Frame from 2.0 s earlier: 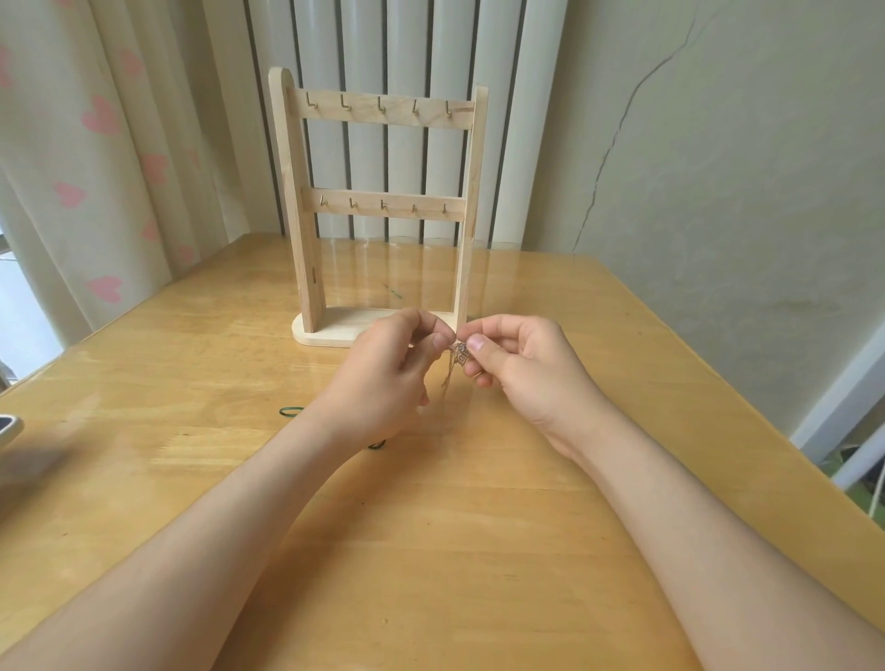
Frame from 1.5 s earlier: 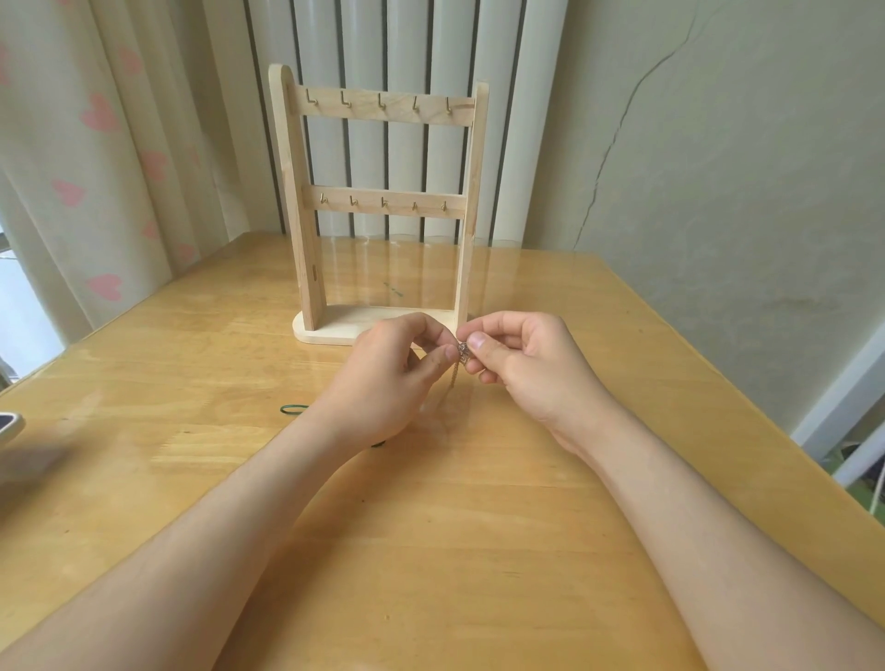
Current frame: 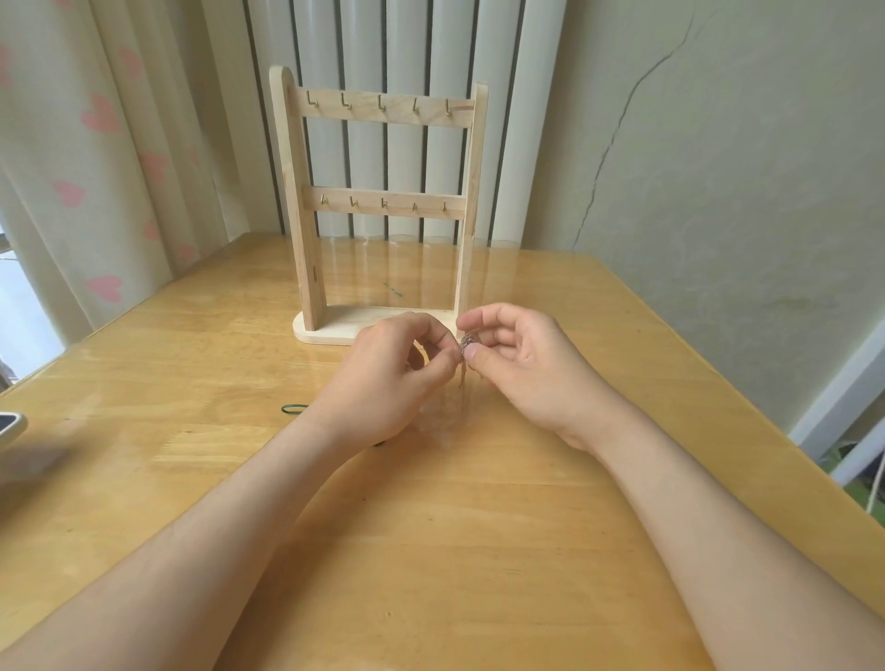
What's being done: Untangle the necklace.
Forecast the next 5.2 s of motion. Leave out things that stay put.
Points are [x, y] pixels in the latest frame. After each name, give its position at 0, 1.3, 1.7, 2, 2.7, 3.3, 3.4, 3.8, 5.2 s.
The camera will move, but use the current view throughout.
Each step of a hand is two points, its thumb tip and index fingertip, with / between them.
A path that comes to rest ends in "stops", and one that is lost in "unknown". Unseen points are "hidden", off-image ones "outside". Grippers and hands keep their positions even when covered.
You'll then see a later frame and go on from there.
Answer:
thin metal chain necklace: [466, 346] [460, 348] [471, 343] [467, 340] [471, 362] [463, 357] [464, 347] [459, 342] [469, 325]
left hand: [456, 350]/[453, 365] [447, 358]/[427, 378] [464, 353]/[459, 367] [449, 339]/[440, 372] [429, 366]/[420, 364] [441, 326]/[436, 334] [442, 319]/[432, 334] [432, 323]/[444, 354] [458, 324]/[463, 340]
right hand: [466, 349]/[457, 326] [459, 354]/[466, 334] [472, 349]/[477, 334] [468, 346]/[473, 329] [476, 361]/[463, 340] [470, 365]/[457, 373] [471, 348]/[463, 366] [468, 324]/[461, 351] [474, 338]/[467, 335]

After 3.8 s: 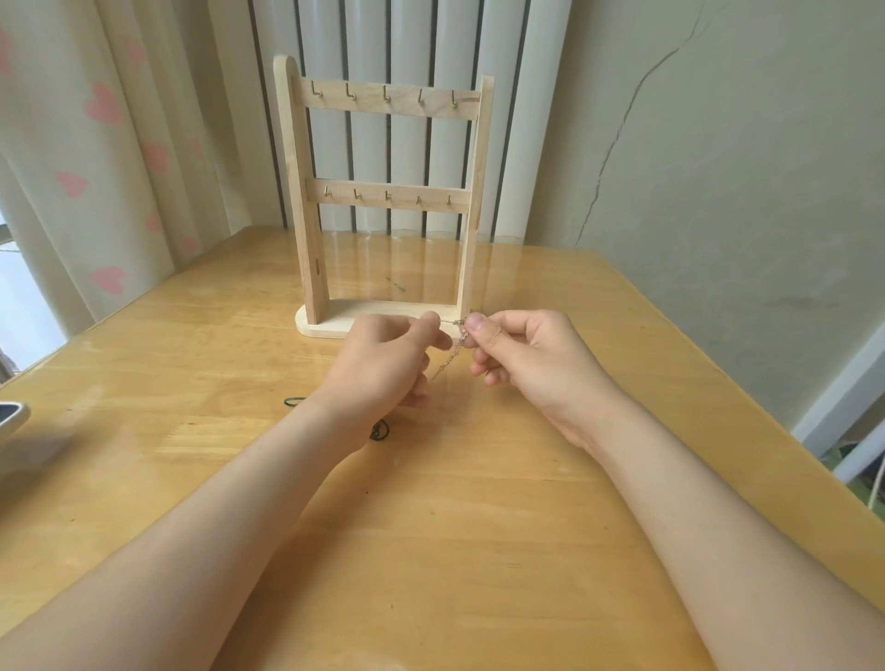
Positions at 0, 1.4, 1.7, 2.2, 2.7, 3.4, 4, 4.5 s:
thin metal chain necklace: [463, 336] [473, 319] [478, 319] [478, 314] [479, 329] stops
left hand: [436, 317]/[447, 348] [462, 318]/[467, 334] [464, 327]/[474, 344] [475, 326]/[470, 349] [473, 336]/[466, 348] [471, 330]/[463, 343] [468, 346]/[467, 350] [451, 344]/[462, 335]
right hand: [472, 318]/[465, 346] [478, 333]/[471, 329] [479, 328]/[470, 332] [486, 313]/[480, 313] [493, 314]/[485, 316] [489, 312]/[481, 315] [490, 317]/[482, 323] [492, 311]/[488, 314]

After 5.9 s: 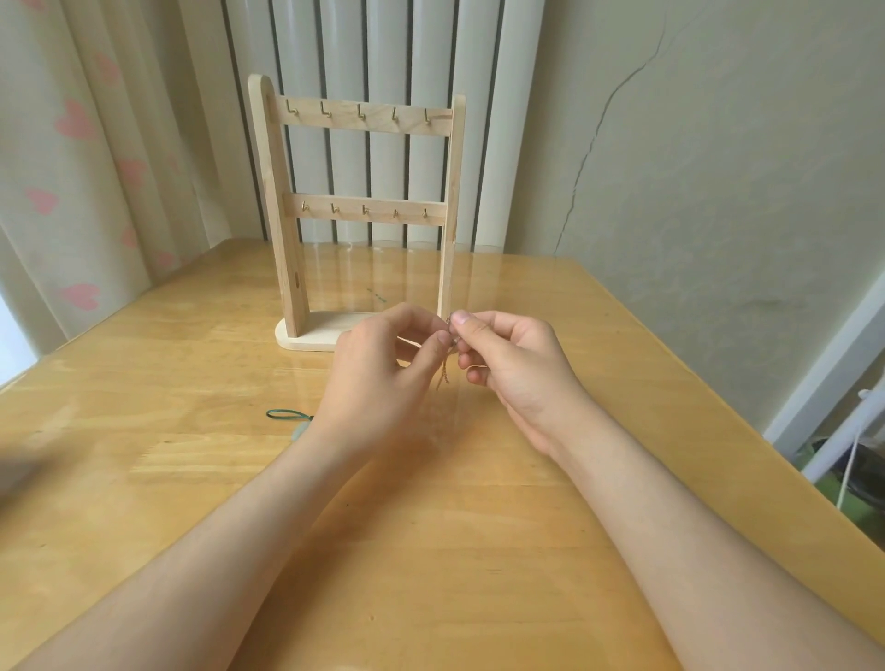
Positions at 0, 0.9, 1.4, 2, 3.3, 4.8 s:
thin metal chain necklace: [448, 342] [448, 340] [442, 339] [429, 355] [438, 335] [422, 350]
left hand: [444, 334]/[447, 341] [432, 327]/[440, 356] [429, 319]/[435, 342] [417, 315]/[422, 330] [403, 349]/[416, 338] [413, 341]/[441, 321]
right hand: [456, 318]/[447, 333] [465, 329]/[470, 310] [441, 339]/[452, 342] [436, 351]/[431, 361] [474, 335]/[469, 339] [423, 365]/[416, 371]

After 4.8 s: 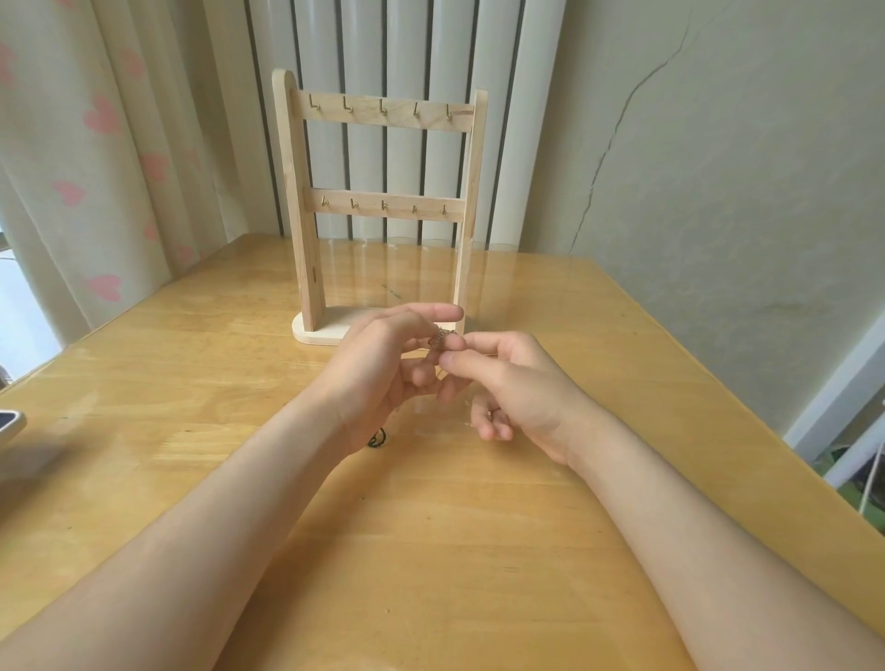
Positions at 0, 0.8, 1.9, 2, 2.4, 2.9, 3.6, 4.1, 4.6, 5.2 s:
thin metal chain necklace: [440, 346] [460, 326] [468, 324] [469, 327] [460, 340] [451, 333] [436, 331] [438, 332] [446, 324] [445, 329]
left hand: [431, 336]/[459, 317] [429, 321]/[423, 322] [446, 336]/[446, 347] [448, 341]/[447, 347] [453, 348]/[449, 324] [436, 334]/[455, 307] [408, 324]/[423, 300] [428, 349]/[428, 330] [444, 326]/[451, 363] [431, 313]/[432, 331]
right hand: [440, 361]/[433, 367] [471, 330]/[464, 340] [489, 316]/[477, 322] [486, 317]/[478, 318] [484, 344]/[464, 330] [460, 342]/[450, 331] [440, 414]/[435, 334] [452, 368]/[441, 332] [459, 345]/[453, 332] [475, 347]/[458, 328]

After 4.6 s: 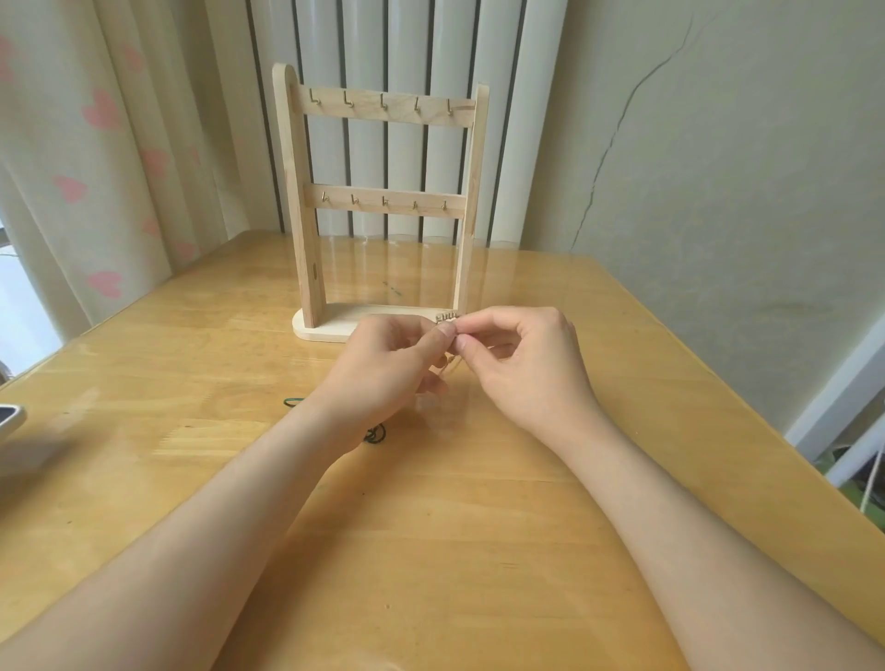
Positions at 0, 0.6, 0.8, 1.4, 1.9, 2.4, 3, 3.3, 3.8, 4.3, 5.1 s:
thin metal chain necklace: [447, 321] [445, 325] [443, 325] [450, 347] [454, 359] [458, 359] [456, 344] [461, 358] [465, 359] [456, 364] [453, 359]
left hand: [444, 322]/[451, 360] [431, 309]/[432, 328] [433, 308]/[431, 325] [428, 340]/[448, 347] [455, 337]/[453, 344] [452, 338]/[449, 348] [434, 341]/[444, 334] [455, 343]/[467, 355] [460, 350]/[466, 361] [453, 338]/[449, 349] [449, 336]/[452, 354]
right hand: [460, 341]/[453, 329] [475, 343]/[459, 325] [464, 345]/[456, 333] [458, 351]/[464, 341] [461, 349]/[467, 346] [472, 342]/[466, 353] [477, 340]/[470, 359] [471, 335]/[465, 355] [472, 331]/[463, 357] [467, 331]/[463, 345] [466, 339]/[461, 348]

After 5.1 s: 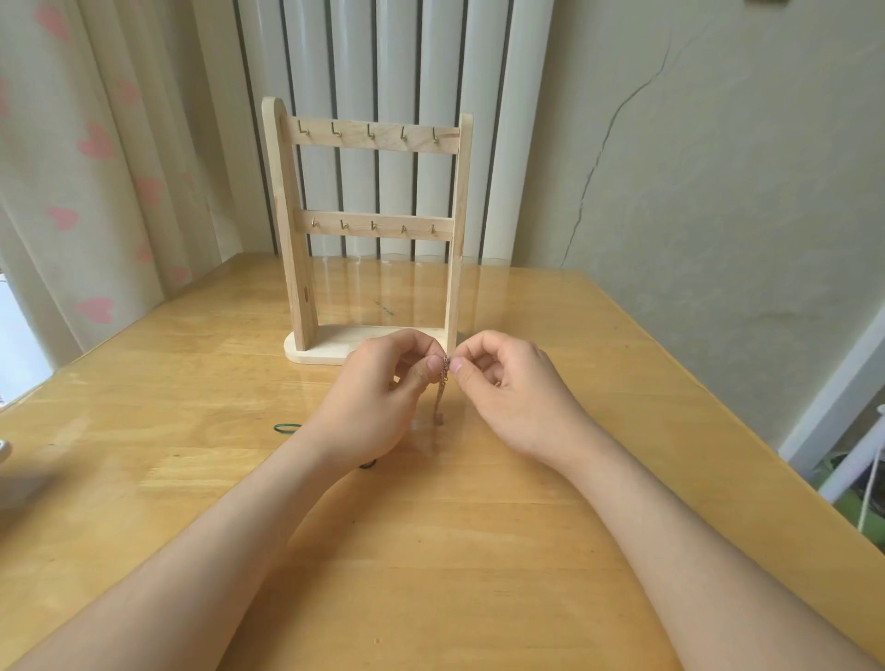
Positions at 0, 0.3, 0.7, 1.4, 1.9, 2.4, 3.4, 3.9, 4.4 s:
thin metal chain necklace: [442, 380] [444, 381] [443, 384] [447, 377] [456, 364] [452, 369] [442, 372] [438, 358] [440, 352]
left hand: [438, 358]/[441, 376] [441, 356]/[442, 374] [438, 358]/[437, 376] [422, 344]/[429, 382] [464, 378]/[451, 376] [446, 358]/[447, 376] [445, 356]/[435, 352] [411, 338]/[423, 334] [419, 339]/[439, 348]
right hand: [456, 360]/[451, 369] [458, 364]/[456, 379] [450, 371]/[449, 372] [464, 358]/[457, 369] [467, 353]/[462, 368] [466, 350]/[459, 363] [439, 389]/[448, 358] [456, 373]/[447, 359] [458, 365]/[455, 356]

